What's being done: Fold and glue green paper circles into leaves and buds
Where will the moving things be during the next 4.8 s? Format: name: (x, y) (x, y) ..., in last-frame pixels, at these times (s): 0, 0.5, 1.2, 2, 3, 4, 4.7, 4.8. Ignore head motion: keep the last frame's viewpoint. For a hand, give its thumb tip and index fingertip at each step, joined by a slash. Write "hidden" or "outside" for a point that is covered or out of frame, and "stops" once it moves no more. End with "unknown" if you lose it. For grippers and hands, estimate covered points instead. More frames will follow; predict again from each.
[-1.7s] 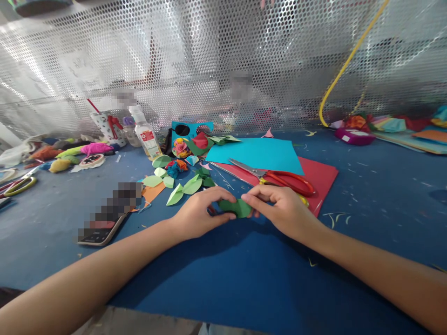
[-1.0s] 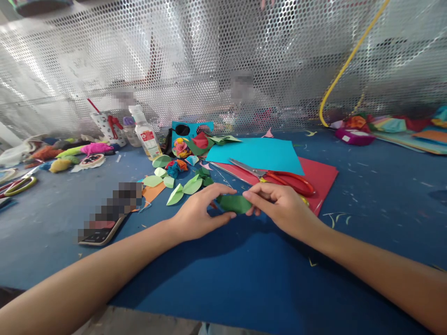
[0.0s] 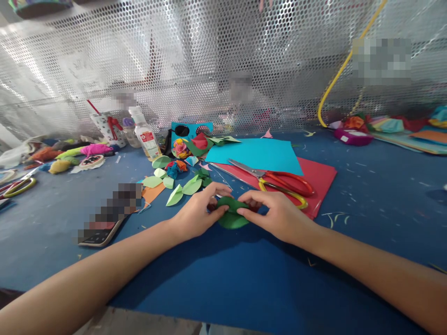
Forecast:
dark green paper circle: (233, 212) (236, 213) (235, 213) (233, 216) (237, 203) (235, 207) (237, 218) (237, 217)
left hand: (226, 207)/(231, 194) (233, 220)/(237, 215) (239, 236)/(242, 220) (238, 231)/(238, 219) (236, 213)/(234, 214) (235, 212)/(233, 218) (236, 221)/(234, 226) (236, 220)/(234, 226)

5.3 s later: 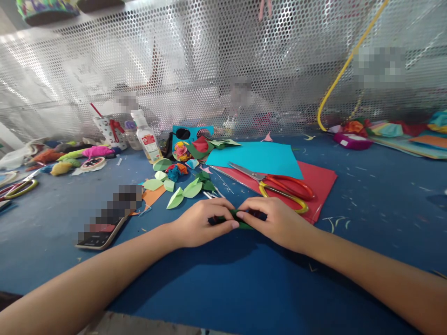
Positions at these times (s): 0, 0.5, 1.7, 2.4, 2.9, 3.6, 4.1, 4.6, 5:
dark green paper circle: (238, 220) (237, 217) (237, 205) (238, 200) (238, 200) (238, 201) (239, 220) (240, 220) (241, 217)
left hand: (237, 225)/(235, 230) (235, 220)/(233, 226) (234, 217)/(232, 209) (233, 211)/(231, 203) (233, 210)/(231, 205) (233, 212)/(231, 206) (231, 221)/(236, 213) (225, 223)/(232, 225) (222, 220)/(234, 221)
right hand: (240, 213)/(237, 217) (243, 208)/(242, 218) (238, 214)/(243, 215) (240, 212)/(238, 206) (239, 212)/(239, 208) (239, 213)/(236, 207) (245, 217)/(237, 209) (241, 219)/(234, 208) (247, 213)/(246, 207)

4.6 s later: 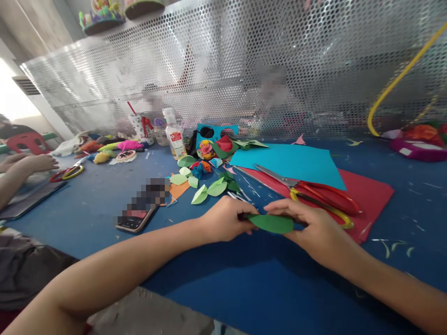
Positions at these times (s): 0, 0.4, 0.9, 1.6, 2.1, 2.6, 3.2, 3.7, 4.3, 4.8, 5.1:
dark green paper circle: (271, 223) (271, 220) (264, 211) (263, 208) (259, 215) (261, 206) (259, 217) (264, 209) (262, 203) (261, 205) (265, 205)
left hand: (253, 223)/(261, 227) (249, 220)/(263, 223) (250, 209)/(262, 206) (257, 205)/(252, 198) (260, 213)/(259, 210) (267, 210)/(261, 192) (266, 210)/(263, 199) (273, 227)/(270, 202) (270, 219)/(266, 196) (258, 194)/(261, 184) (265, 204)/(271, 198)
right hand: (272, 222)/(264, 210) (278, 217)/(277, 211) (273, 212)/(265, 197) (272, 208)/(266, 201) (272, 223)/(262, 211) (273, 223)/(257, 215) (278, 224)/(267, 228) (274, 211)/(279, 210) (274, 215)/(271, 213) (274, 222)/(261, 209) (275, 212)/(270, 208)

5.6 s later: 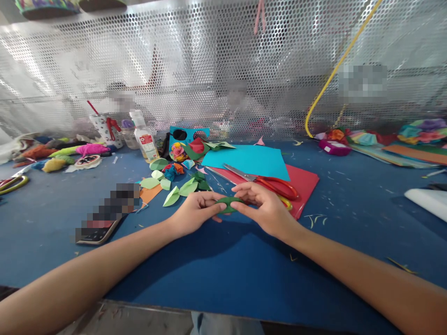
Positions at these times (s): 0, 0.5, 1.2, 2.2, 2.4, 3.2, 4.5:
dark green paper circle: (228, 205) (228, 205) (226, 208) (228, 197) (236, 188) (225, 201) (223, 200)
left hand: (227, 205)/(234, 202) (228, 208)/(235, 203) (230, 216)/(231, 205) (225, 208)/(224, 203) (223, 203)/(223, 200) (221, 196)/(228, 208) (221, 195)/(221, 192)
right hand: (233, 204)/(233, 190) (232, 204)/(232, 194) (229, 213)/(227, 202) (238, 196)/(233, 187) (242, 188)/(239, 182) (236, 202)/(230, 193) (239, 206)/(236, 208)

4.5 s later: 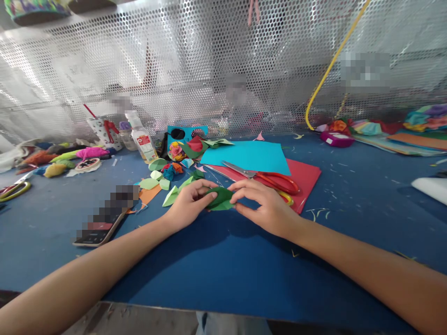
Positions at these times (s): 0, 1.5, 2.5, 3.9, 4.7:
dark green paper circle: (221, 198) (219, 206) (221, 212) (220, 215) (222, 217)
left hand: (218, 193)/(219, 190) (220, 194)/(222, 205) (223, 202)/(225, 206) (222, 206)/(226, 207) (225, 210)/(229, 213)
right hand: (237, 203)/(234, 205) (235, 208)/(231, 210) (234, 210)/(230, 211) (230, 219)/(227, 218) (231, 220)/(227, 220)

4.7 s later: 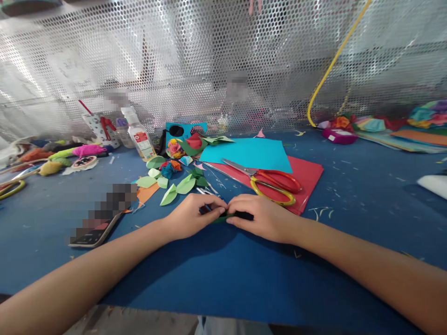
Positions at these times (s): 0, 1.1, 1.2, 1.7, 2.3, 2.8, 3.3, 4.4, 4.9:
left hand: (225, 209)/(229, 213) (224, 211)/(231, 214) (224, 212)/(231, 214) (225, 214)/(230, 215) (224, 215)/(229, 215) (224, 215)/(230, 215) (223, 216)/(230, 214) stops

